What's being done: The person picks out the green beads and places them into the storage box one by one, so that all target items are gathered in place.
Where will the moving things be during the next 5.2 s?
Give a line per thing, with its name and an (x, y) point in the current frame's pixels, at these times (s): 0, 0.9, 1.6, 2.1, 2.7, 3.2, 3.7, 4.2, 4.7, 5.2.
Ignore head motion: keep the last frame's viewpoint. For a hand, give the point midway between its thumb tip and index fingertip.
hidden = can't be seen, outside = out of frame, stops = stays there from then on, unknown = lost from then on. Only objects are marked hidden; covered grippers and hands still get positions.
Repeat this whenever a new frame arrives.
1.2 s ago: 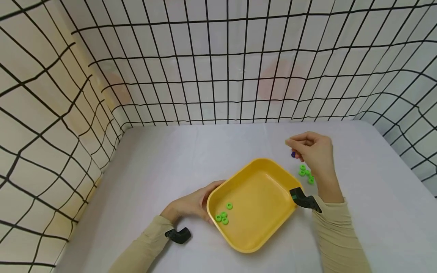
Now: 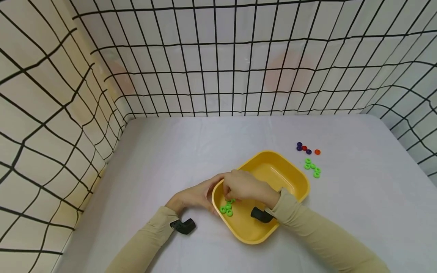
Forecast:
green ring bead: (308, 161) (308, 161) (308, 161) (311, 162) (309, 162) (310, 159) (317, 145) (310, 142) (270, 146) (242, 169)
right hand: (230, 198) (262, 157) (313, 158) (313, 161) (312, 161) (314, 157) (321, 146) (313, 142) (275, 148) (247, 171)

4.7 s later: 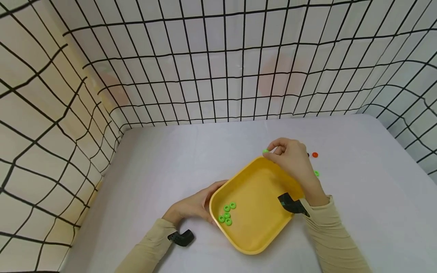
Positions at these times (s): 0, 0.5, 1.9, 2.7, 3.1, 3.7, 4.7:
green ring bead: (265, 152) (238, 176) (238, 198) stops
right hand: (269, 153) (243, 177) (243, 195) (253, 173) (297, 152) (317, 166) (320, 174)

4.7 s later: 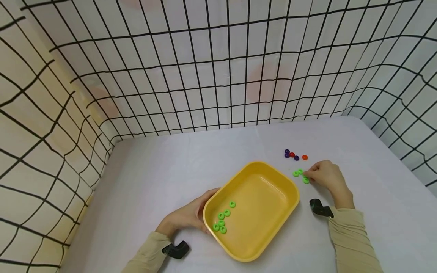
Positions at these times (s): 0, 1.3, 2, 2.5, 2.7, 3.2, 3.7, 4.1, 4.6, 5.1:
green ring bead: (305, 175) (304, 175) (304, 175) (305, 172) (305, 170) (304, 166) (289, 159) (269, 159) (234, 189) (231, 202)
right hand: (309, 175) (308, 177) (308, 178) (310, 175) (309, 172) (308, 165) (293, 159) (274, 160) (242, 189) (238, 200)

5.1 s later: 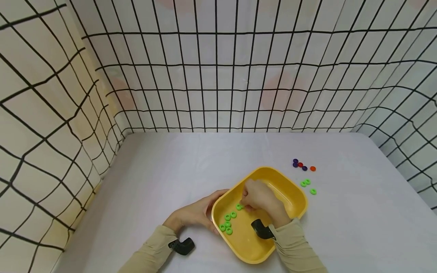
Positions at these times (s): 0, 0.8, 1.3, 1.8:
right hand: (247, 203) (246, 200) (250, 185) (269, 170)

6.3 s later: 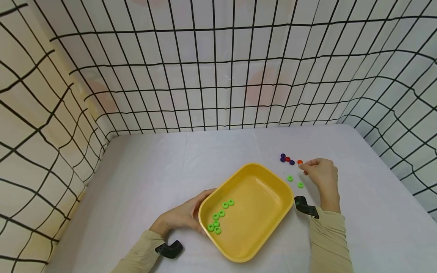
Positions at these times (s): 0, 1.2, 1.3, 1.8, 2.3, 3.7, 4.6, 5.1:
green ring bead: (300, 167) (284, 161) (281, 161) (265, 167) (258, 178) hidden (237, 217) (237, 217)
right hand: (304, 166) (290, 160) (286, 161) (271, 167) (262, 176) (241, 207) (239, 198) (264, 169)

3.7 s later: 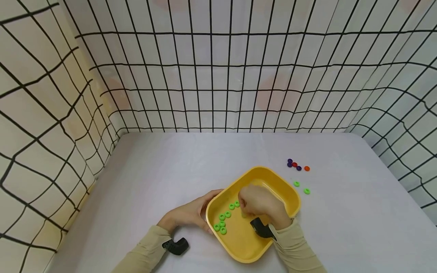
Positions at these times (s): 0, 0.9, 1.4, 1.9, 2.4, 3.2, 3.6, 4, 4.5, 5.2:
green ring bead: (307, 191) (307, 191) (307, 191) (307, 191) (307, 191) (308, 191) (307, 189) (308, 188) (309, 187) (316, 176)
right hand: (248, 208) (247, 199) (273, 172) (310, 168) (315, 185) (311, 190) (311, 189) (312, 188) (314, 188) (321, 176)

